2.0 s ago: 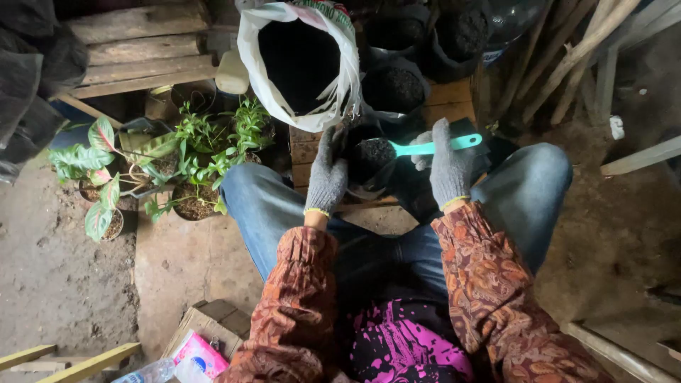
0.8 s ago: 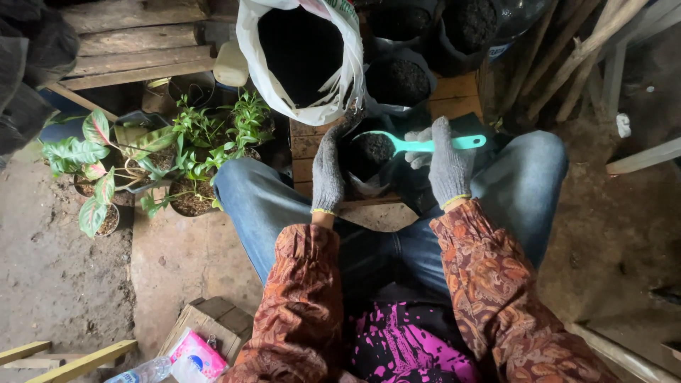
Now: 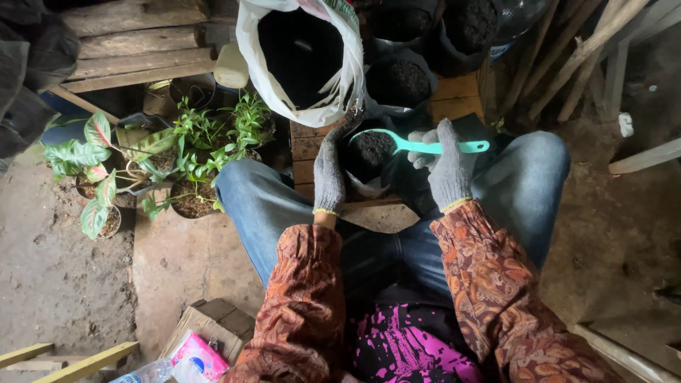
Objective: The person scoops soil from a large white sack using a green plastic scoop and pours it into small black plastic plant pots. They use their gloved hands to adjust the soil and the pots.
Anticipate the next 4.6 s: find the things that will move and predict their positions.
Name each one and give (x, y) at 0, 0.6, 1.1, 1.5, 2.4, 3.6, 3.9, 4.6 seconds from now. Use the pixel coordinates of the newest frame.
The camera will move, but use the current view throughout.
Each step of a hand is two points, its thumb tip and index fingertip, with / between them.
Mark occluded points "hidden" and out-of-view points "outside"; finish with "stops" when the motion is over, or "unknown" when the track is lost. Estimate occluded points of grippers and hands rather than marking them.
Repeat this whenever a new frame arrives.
right hand: (441, 121)/(427, 140) (437, 125)/(425, 141) (440, 126)/(425, 138) (436, 130)/(423, 143) (434, 130)/(424, 146) (432, 137)/(425, 154) (434, 137)/(426, 150) (429, 135)/(417, 133)

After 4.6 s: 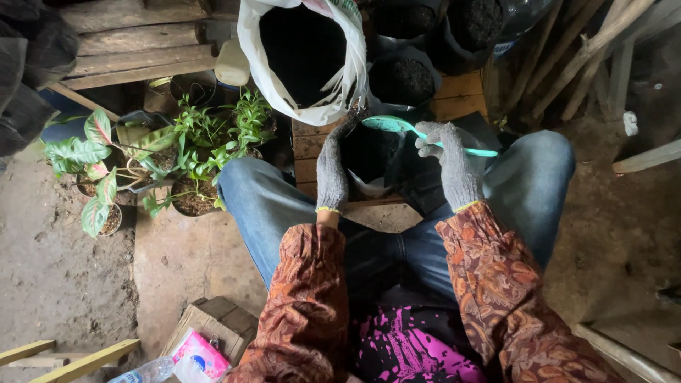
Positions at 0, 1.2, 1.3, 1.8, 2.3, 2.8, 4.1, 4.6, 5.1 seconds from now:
green plastic scoop: (424, 136) (427, 147) (423, 145) (407, 145) (417, 142) (411, 149) (421, 159) stops
right hand: (433, 131)/(422, 129) (451, 123)/(439, 150) (449, 130)/(431, 148) (416, 136)/(406, 147) (436, 133)/(424, 147) (428, 131)/(415, 147) (457, 127)/(433, 158) (444, 132)/(428, 158) (431, 138)/(422, 155)

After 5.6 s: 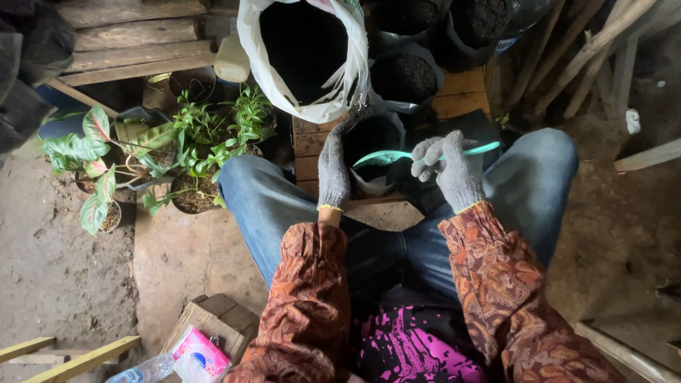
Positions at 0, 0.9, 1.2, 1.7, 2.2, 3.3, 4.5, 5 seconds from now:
green plastic scoop: (420, 157) (427, 142) (429, 138) (425, 144) (429, 143) (429, 138) (426, 149) (426, 148)
right hand: (452, 129)/(430, 160) (464, 125)/(436, 153) (461, 124)/(434, 147) (455, 129)/(432, 149) (459, 124)/(433, 143) (463, 120)/(432, 144) (463, 120)/(434, 155) (466, 121)/(437, 154)

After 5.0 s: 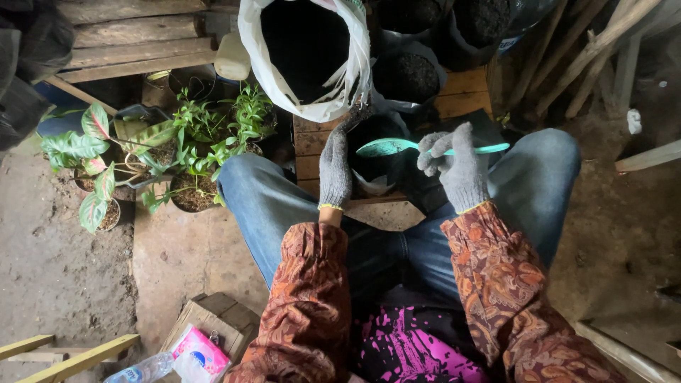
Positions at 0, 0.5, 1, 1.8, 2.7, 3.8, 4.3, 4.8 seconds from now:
left hand: (344, 126)/(351, 116) (347, 125)/(348, 117) (349, 127)/(350, 117) (354, 132)/(353, 120) stops

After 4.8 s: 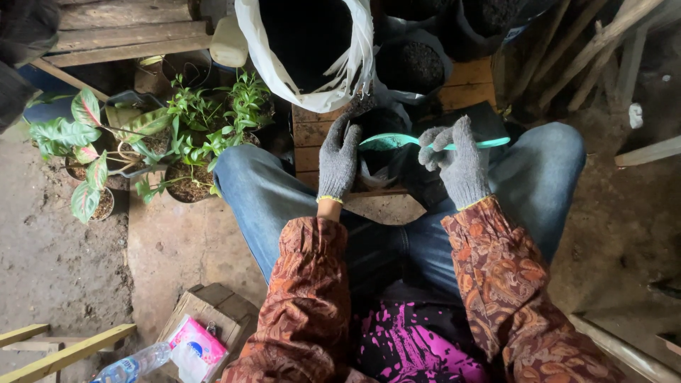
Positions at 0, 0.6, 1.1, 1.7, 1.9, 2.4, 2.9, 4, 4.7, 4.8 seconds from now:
green plastic scoop: (429, 146) (429, 145) (430, 144) (430, 144) (430, 144) (430, 143) (432, 137) (438, 132) (425, 110) (421, 107)
left hand: (357, 126)/(351, 112) (353, 124)/(351, 113) (351, 124)/(351, 115) (349, 122)/(350, 114) (347, 122)/(350, 114) (346, 122)/(350, 114) (345, 121)/(352, 110) (345, 126)/(351, 117) (328, 125)/(339, 111) (324, 126)/(334, 110)
right hand: (462, 121)/(438, 147) (465, 119)/(439, 148) (470, 115)/(441, 149) (463, 117)/(439, 150) (465, 117)/(441, 147) (473, 117)/(443, 147) (469, 114)/(443, 144) (480, 112)/(448, 134) (449, 105)/(437, 103) (447, 98)/(432, 100)

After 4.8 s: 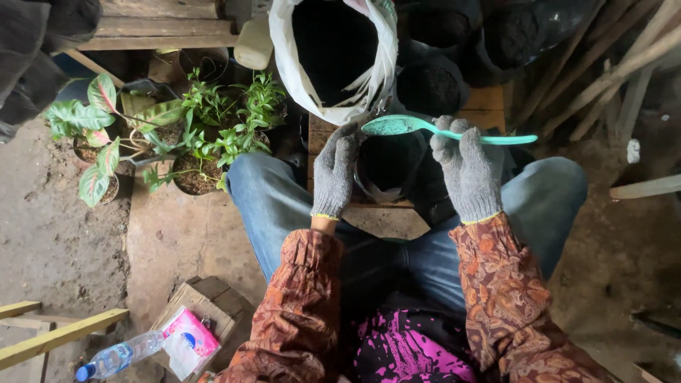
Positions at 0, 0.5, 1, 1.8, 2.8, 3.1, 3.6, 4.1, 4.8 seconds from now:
green plastic scoop: (444, 133) (430, 110) (420, 92) (395, 67) (367, 50) (367, 54) (353, 71) (352, 49) (360, 74)
left hand: (345, 141)/(356, 126) (330, 127)/(342, 113) (311, 108)/(319, 95) (305, 82)/(291, 61) (301, 77)/(263, 54) (300, 80)/(265, 57) (297, 90)/(268, 66) (293, 101)/(269, 68) (294, 94)/(270, 62)
right hand: (471, 128)/(455, 128) (456, 101)/(439, 105) (444, 77)/(425, 83) (406, 48)/(392, 51) (361, 47)/(359, 57) (361, 53)/(356, 57) (347, 71)/(339, 68) (351, 60)/(343, 49) (365, 86)/(353, 72)

